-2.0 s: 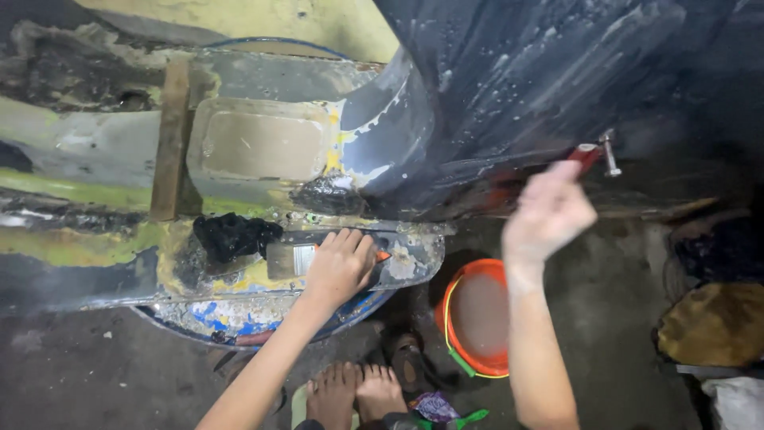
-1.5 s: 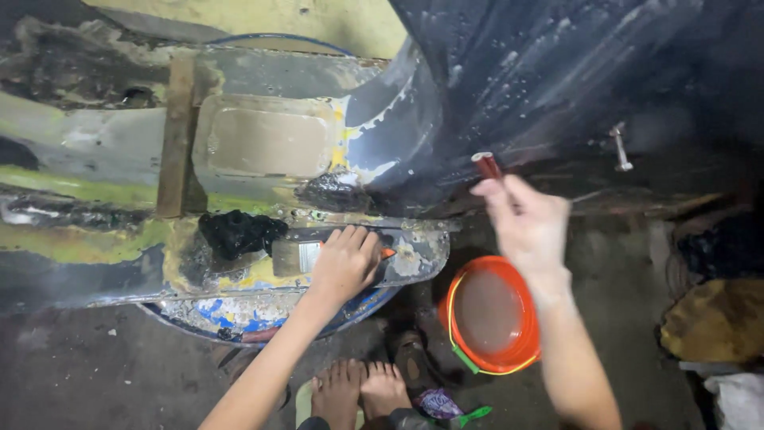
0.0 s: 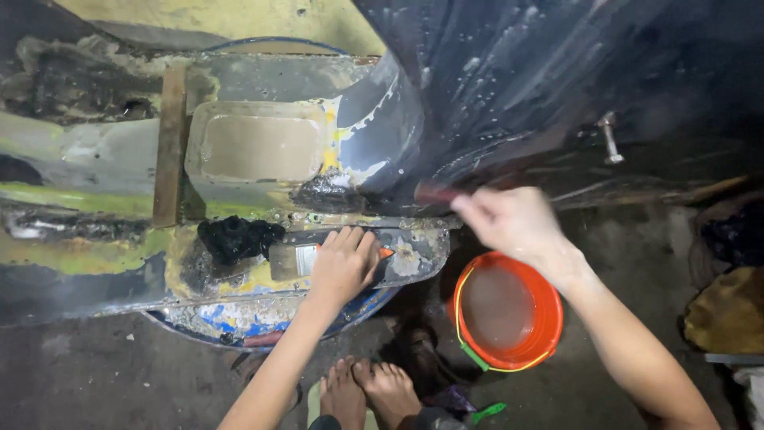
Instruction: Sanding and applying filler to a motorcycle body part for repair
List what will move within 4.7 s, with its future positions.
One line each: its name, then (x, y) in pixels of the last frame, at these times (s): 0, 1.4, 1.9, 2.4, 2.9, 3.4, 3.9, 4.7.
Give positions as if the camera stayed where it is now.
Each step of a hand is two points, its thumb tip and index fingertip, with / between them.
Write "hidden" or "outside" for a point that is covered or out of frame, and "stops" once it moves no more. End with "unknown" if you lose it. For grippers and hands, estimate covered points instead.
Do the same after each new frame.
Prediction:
reddish-brown sandpaper stick: (446, 195) (457, 167) (443, 170) (479, 155) (457, 163) (441, 179) (501, 151) (404, 210)
right hand: (459, 204)/(491, 221) (468, 182)/(475, 207) (456, 186)/(471, 215) (494, 180)/(488, 213) (464, 186)/(479, 218) (455, 191)/(471, 213) (499, 175)/(502, 213) (418, 217)/(446, 232)

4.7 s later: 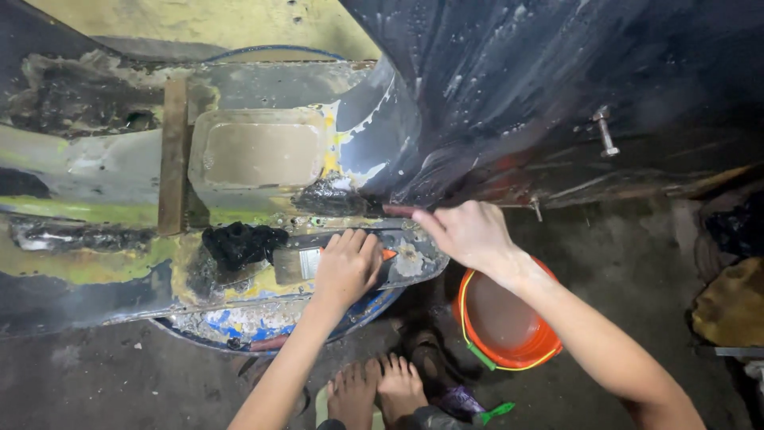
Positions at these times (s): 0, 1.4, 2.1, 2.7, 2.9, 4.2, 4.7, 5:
reddish-brown sandpaper stick: (406, 211) (400, 203) (386, 216) (378, 217) (378, 220) (376, 220) (376, 208) (373, 210)
left hand: (379, 250)/(370, 249) (378, 249)/(369, 247) (382, 225)/(365, 230) (376, 221)/(357, 232) (365, 228)/(355, 228) (363, 209)/(357, 221) (367, 198)/(351, 213) (356, 212)/(351, 214)
right hand: (419, 219)/(448, 233) (412, 215)/(432, 231) (402, 224)/(423, 246) (389, 221)/(414, 234) (387, 220)/(412, 235) (393, 216)/(413, 236) (393, 207)/(418, 231) (391, 210)/(416, 234)

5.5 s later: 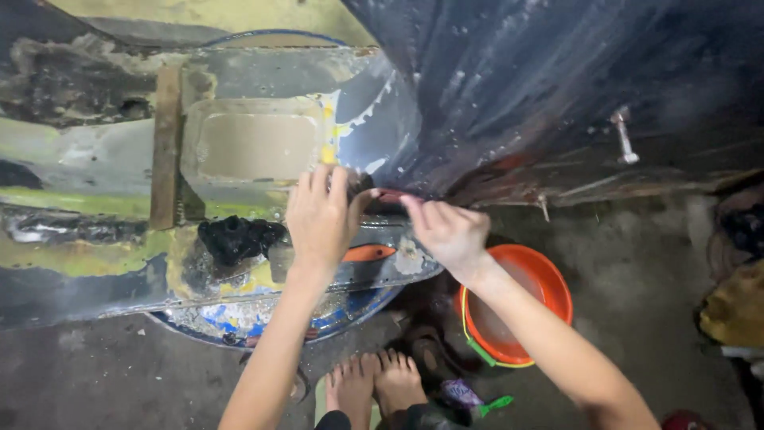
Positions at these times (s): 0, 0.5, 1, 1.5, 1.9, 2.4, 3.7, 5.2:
reddish-brown sandpaper stick: (393, 197) (379, 208) (396, 187) (407, 179) (427, 185) (445, 185) (464, 162) (401, 168)
left hand: (379, 192)/(348, 180) (374, 203)/(355, 170) (362, 199)/(356, 169) (360, 206)/(355, 169) (359, 209)/(352, 172) stops
right hand: (408, 195)/(430, 220) (394, 205)/(414, 224) (409, 187)/(434, 213) (421, 183)/(446, 212) (436, 185)/(459, 209) (456, 180)/(478, 199) (486, 151)/(497, 192) (418, 168)/(449, 196)

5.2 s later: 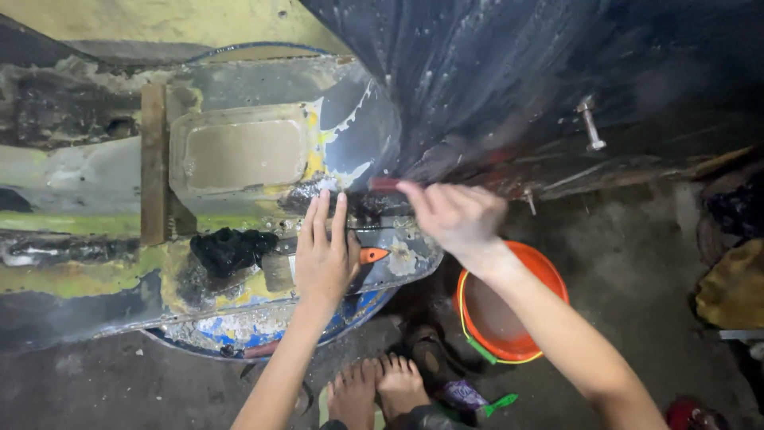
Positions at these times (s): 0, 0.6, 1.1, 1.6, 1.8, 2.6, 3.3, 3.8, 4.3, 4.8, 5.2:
reddish-brown sandpaper stick: (390, 184) (466, 151) (469, 155) (452, 166) (536, 126) (470, 129) (454, 160) (370, 195) (419, 176) (401, 204) (401, 205)
left hand: (351, 229)/(344, 195) (350, 228)/(344, 192) (349, 229)/(344, 193) (352, 232)/(348, 195) (349, 231)/(343, 194) (348, 230)/(345, 192) (348, 232)/(345, 196) (348, 230)/(342, 194) (346, 235)/(329, 182) stops
right hand: (406, 184)/(437, 210) (478, 159)/(495, 179) (489, 145)/(501, 179) (484, 158)/(484, 192) (566, 146)/(545, 149) (476, 157)/(509, 185) (467, 159)/(482, 203) (387, 193)/(410, 215) (442, 176)/(460, 209) (413, 205)/(438, 229) (413, 202)/(440, 227)

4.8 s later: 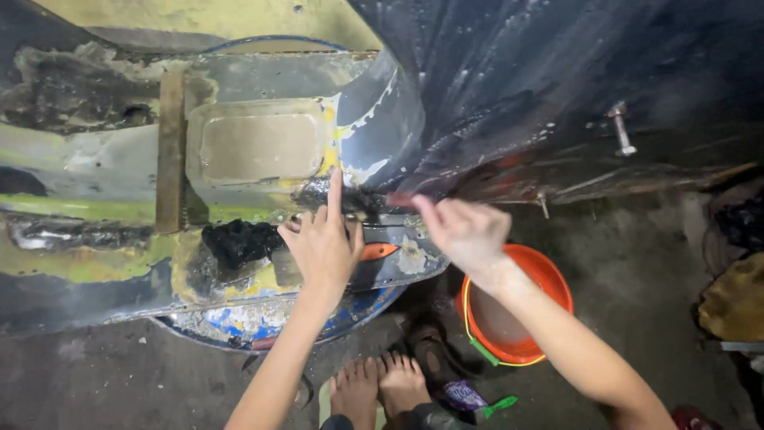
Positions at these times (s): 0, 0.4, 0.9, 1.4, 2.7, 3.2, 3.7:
reddish-brown sandpaper stick: (407, 199) (407, 200) (414, 176) (425, 170) (364, 193) (357, 184) hidden
left hand: (349, 220)/(336, 169) (351, 224)/(336, 170) (339, 217)/(334, 167) (400, 252)/(400, 202) (371, 202)/(360, 173) (387, 199)/(343, 152) (382, 212)/(349, 168)
right hand: (419, 201)/(443, 225) (420, 197)/(446, 223) (428, 179)/(454, 205) (442, 169)/(468, 199) (373, 232)/(369, 218) (319, 144)/(316, 124) (318, 143)/(319, 132)

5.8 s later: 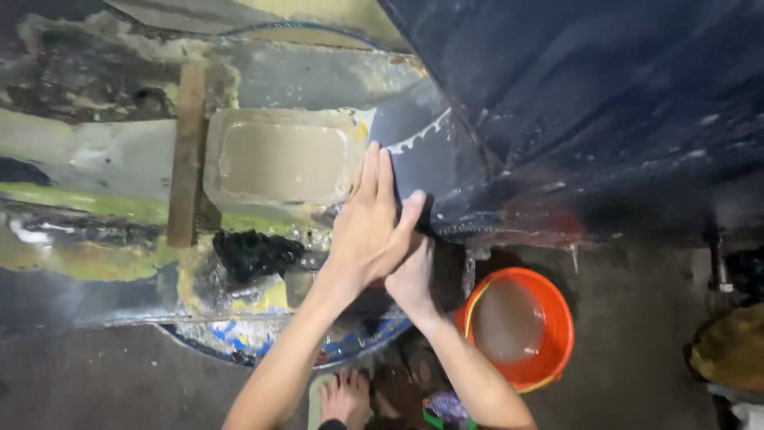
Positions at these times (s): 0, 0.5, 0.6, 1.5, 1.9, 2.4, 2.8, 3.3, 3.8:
left hand: (420, 201)/(380, 154) (428, 248)/(385, 192) (422, 248)/(383, 196) (421, 213)/(381, 166) (412, 239)/(376, 192) (414, 207)/(375, 167) (415, 216)/(375, 176) (418, 265)/(377, 212) (403, 267)/(379, 217)
right hand: (348, 414)/outside (387, 289)/(401, 286) (398, 284)/(399, 291) (380, 278)/(378, 267) (385, 303)/(384, 289) (374, 270)/(372, 256) (371, 269)/(369, 251) (375, 296)/(372, 274) (386, 243)/(367, 231)

